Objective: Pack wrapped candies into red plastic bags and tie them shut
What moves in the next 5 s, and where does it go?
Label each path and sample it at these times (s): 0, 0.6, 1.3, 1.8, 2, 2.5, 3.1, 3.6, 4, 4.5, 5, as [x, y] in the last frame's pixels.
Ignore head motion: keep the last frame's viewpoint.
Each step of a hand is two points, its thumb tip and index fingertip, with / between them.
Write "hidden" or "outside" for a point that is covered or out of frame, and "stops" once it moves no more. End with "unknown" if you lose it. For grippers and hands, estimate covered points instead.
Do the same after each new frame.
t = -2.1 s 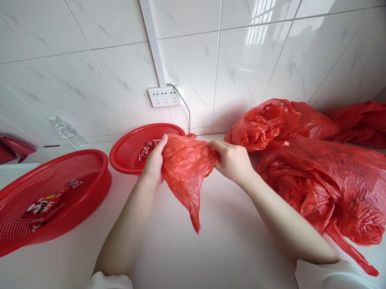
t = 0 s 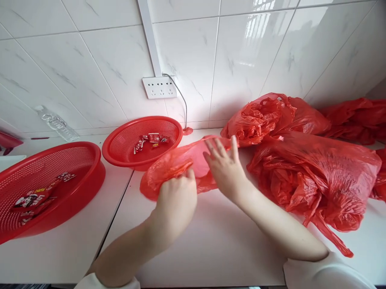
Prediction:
red plastic bag: [184, 165] [207, 169] [198, 179] [197, 177] [194, 178] [191, 183] [195, 181] stops
red plastic colander basket: [142, 142] [142, 142] [142, 142] [142, 142] [142, 142] [143, 142] [163, 133] [170, 129] [166, 129] [152, 125] [138, 119]
red and white candy packet: hidden hidden hidden hidden hidden hidden hidden [193, 151] [193, 154] [199, 151] [200, 163]
left hand: [180, 185]/[187, 176] [182, 188]/[193, 166] [181, 184]/[187, 167] [175, 187]/[187, 164] [180, 190]/[184, 165] [150, 154]/[163, 157] [171, 173]/[174, 171] [176, 176]/[182, 167] [173, 173]/[179, 167] [165, 169]/[168, 162] [163, 168]/[163, 156]
right hand: [217, 164]/[205, 154] [208, 185]/[200, 166] [212, 179]/[207, 171] [216, 186]/[203, 161] [215, 188]/[202, 160] [202, 177]/[197, 169] [198, 153]/[193, 156] [197, 179]/[187, 157] [197, 160]/[194, 162] [198, 150]/[196, 159] [198, 167]/[193, 162]

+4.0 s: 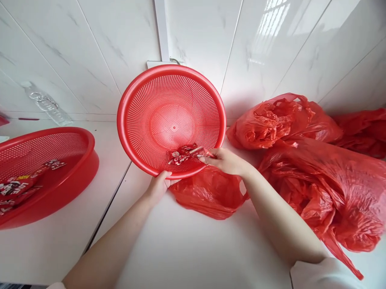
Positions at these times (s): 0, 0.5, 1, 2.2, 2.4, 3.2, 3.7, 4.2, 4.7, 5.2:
red plastic colander basket: [172, 122] [155, 116] [138, 105] [173, 107] [163, 109] [154, 111] [166, 102] [176, 107] [165, 108] [149, 107]
red and white candy packet: [199, 153] [208, 151] [207, 164] [206, 182] [206, 182] [206, 182] hidden hidden hidden hidden
red and white candy packet: hidden hidden [170, 145] [198, 147] [200, 150] [201, 164] [209, 183] stops
red and white candy packet: hidden hidden hidden hidden hidden hidden [193, 149] [205, 140] [201, 148] [192, 185]
left hand: [173, 171]/[180, 165] [165, 166]/[169, 159] [163, 165]/[164, 152] [174, 173]/[180, 161] [171, 170]/[173, 155] [167, 167]/[171, 159] [174, 172]/[177, 156] [176, 174]/[184, 163] [170, 170]/[174, 156] [168, 167]/[169, 158]
right hand: [202, 160]/[197, 161] [206, 149]/[201, 159] [203, 168]/[197, 161] [204, 142]/[199, 147] [200, 147]/[198, 152] [205, 158]/[204, 158] [200, 160]/[194, 156] [205, 143]/[201, 143] [205, 141]/[204, 153] [202, 157]/[201, 161]

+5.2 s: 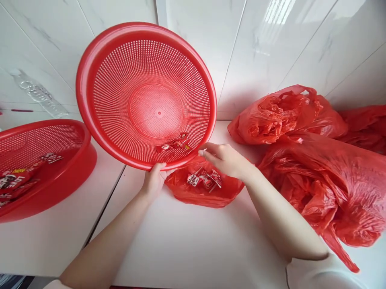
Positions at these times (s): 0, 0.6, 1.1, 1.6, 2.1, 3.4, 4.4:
red plastic colander basket: [147, 98] [184, 102] [169, 98] [160, 95] [164, 98] [171, 100] [152, 94]
red and white candy packet: [181, 143] [196, 147] [203, 146] [202, 157] [199, 192] stops
small red and yellow candy: hidden [199, 162] [199, 162] [195, 156] [191, 151] hidden [198, 167]
small orange-red candy: hidden [180, 149] [180, 149] [180, 149] [180, 149] [187, 150] [197, 148]
left hand: [168, 162]/[169, 152] [177, 171]/[185, 160] [171, 167]/[178, 158] [168, 164]/[171, 152] [171, 166]/[176, 153] [173, 168]/[180, 154] [163, 162]/[167, 151]
right hand: [202, 152]/[201, 156] [198, 148]/[195, 143] [199, 146]/[198, 145] [206, 156]/[198, 154] [198, 156]/[192, 146] [196, 154]/[192, 147] [200, 148]/[195, 154]

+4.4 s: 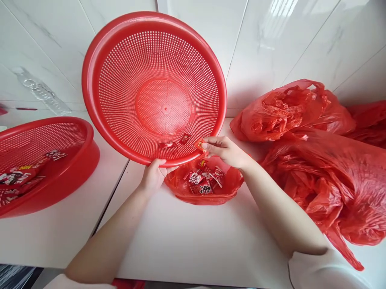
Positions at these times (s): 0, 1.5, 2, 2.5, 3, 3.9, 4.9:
red plastic colander basket: [154, 90] [187, 92] [171, 98] [155, 93] [195, 103] [156, 99] [189, 79]
small dark red candy: [185, 139] [194, 153] [198, 156] [205, 162] hidden hidden hidden
small red and white candy: [168, 145] [168, 145] [168, 145] [168, 145] [188, 150] [199, 156] hidden
left hand: [167, 159]/[170, 148] [177, 166]/[184, 154] [170, 161]/[176, 154] [165, 158]/[168, 149] [181, 170]/[188, 155] [163, 158]/[164, 155] [138, 152]/[131, 135]
right hand: [203, 145]/[199, 151] [191, 168]/[191, 158] [204, 160]/[191, 155] [206, 147]/[197, 153] [187, 170]/[183, 151] [203, 155]/[195, 156] [219, 135]/[231, 124]

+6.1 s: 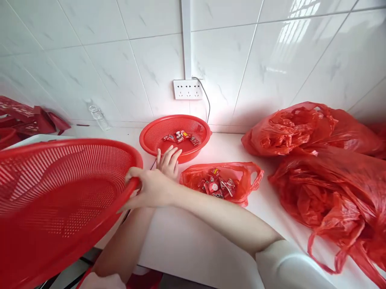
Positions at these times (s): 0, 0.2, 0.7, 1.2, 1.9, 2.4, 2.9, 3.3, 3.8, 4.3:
red plastic bag: [220, 183] [220, 183] [220, 183] [217, 185] [240, 168] [234, 180] [221, 173] [224, 166] [233, 176] [241, 172]
red plastic colander basket: [60, 205] [58, 207] [85, 161] stops
red plastic colander basket: [163, 141] [174, 137] [178, 137] stops
right hand: [121, 211]/[128, 186] [105, 214]/[114, 188] [124, 199]/[121, 180] [251, 175]/[253, 182] [295, 107]/[294, 99] [233, 143]/[231, 141] [230, 142]/[228, 141] [228, 135]/[221, 133] [227, 142]/[221, 135] [237, 134]/[237, 137]

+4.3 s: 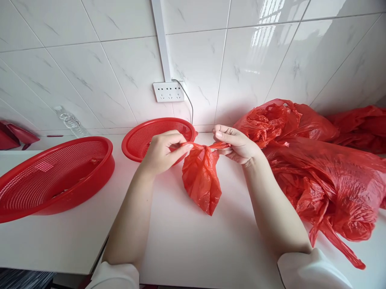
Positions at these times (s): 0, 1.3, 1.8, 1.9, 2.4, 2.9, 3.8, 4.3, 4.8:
red plastic bag: [202, 177] [293, 219] hidden hidden hidden outside outside hidden hidden
red plastic bag: hidden hidden hidden hidden hidden [281, 109] [200, 146] [201, 134] [202, 151]
left hand: [191, 146]/[187, 153] [164, 151]/[164, 147] [163, 151]/[163, 148] [163, 150]/[163, 148] [168, 154]/[168, 150] [180, 156]/[177, 158] [198, 135]/[197, 141] [180, 129]/[168, 145] [189, 152]/[176, 157]
right hand: [214, 135]/[216, 138] [301, 197]/[273, 190] unknown

